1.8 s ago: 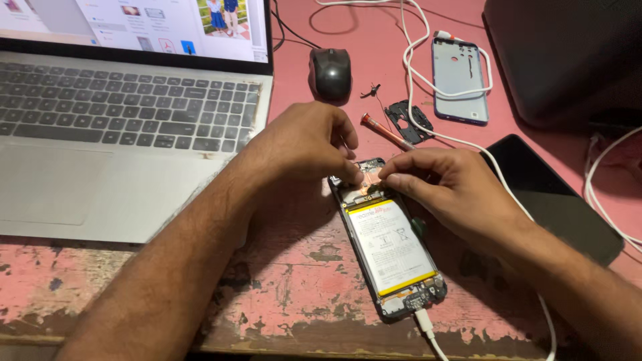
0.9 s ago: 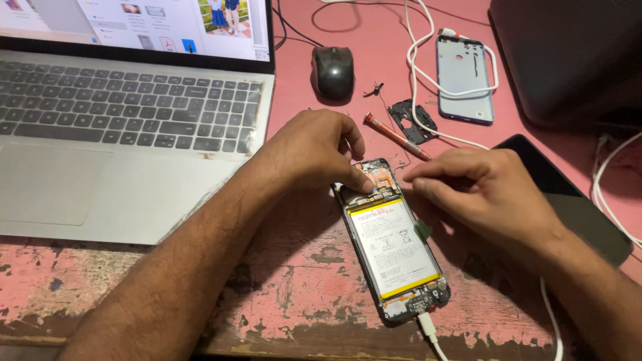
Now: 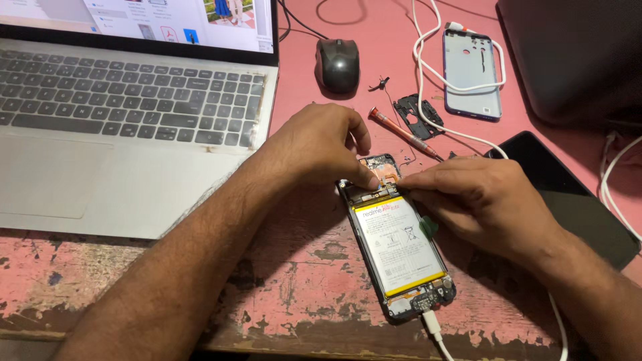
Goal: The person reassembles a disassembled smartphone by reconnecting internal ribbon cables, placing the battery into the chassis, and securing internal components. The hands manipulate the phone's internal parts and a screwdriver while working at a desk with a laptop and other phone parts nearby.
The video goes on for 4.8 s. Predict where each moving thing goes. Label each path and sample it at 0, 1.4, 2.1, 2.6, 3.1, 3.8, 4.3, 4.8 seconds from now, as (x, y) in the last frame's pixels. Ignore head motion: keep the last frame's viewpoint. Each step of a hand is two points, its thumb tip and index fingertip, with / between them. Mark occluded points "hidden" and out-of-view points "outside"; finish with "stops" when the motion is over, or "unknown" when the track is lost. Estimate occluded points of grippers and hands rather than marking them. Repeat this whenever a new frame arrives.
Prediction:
black plastic motherboard cover: (418, 115) (418, 115) (418, 115) (418, 115) (420, 116) (455, 153) (463, 152) (475, 152)
thin black antenna wire: (399, 122) (399, 122) (399, 122) (399, 122) (399, 122) (399, 122) (398, 118) (442, 98)
left hand: (368, 189)/(357, 155) (368, 188)/(355, 155) (367, 171)/(358, 150) (361, 163)/(350, 155) (368, 156)/(352, 155) (362, 135)/(362, 120) (367, 147)/(360, 140) (409, 131)/(422, 102)
right hand: (414, 204)/(402, 179) (416, 230)/(416, 225) (417, 235)/(391, 178) (421, 218)/(416, 213) (443, 136)/(445, 116) (451, 167)/(462, 158) (404, 165)/(401, 149) (459, 113)/(450, 114)

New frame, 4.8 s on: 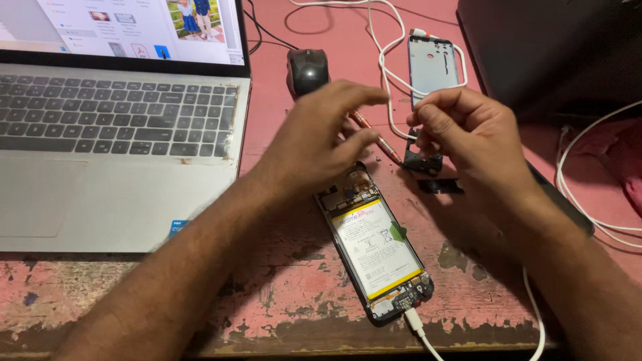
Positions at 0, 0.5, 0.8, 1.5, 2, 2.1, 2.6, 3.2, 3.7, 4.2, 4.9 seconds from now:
thin black antenna wire: (405, 98) (399, 106) (395, 111) (386, 123) (396, 154) (394, 156) (371, 170) stops
left hand: (374, 132)/(386, 103) (348, 99)/(351, 97) (367, 106)/(369, 110) (362, 105)/(354, 110) (384, 152)/(372, 146) (381, 153)/(374, 150) (348, 151)/(340, 150) (343, 157)/(340, 153) (339, 161)/(340, 159) (344, 158)/(338, 158) (349, 165)/(340, 164)
right hand: (421, 112)/(413, 113) (491, 86)/(485, 91) (471, 123)/(466, 91) (433, 148)/(425, 154) (413, 159)/(406, 166) (409, 161)/(403, 166) (393, 179)/(389, 175) (389, 177)/(384, 170) (392, 175)/(387, 171) (393, 175)/(386, 171) (388, 177)/(383, 174)

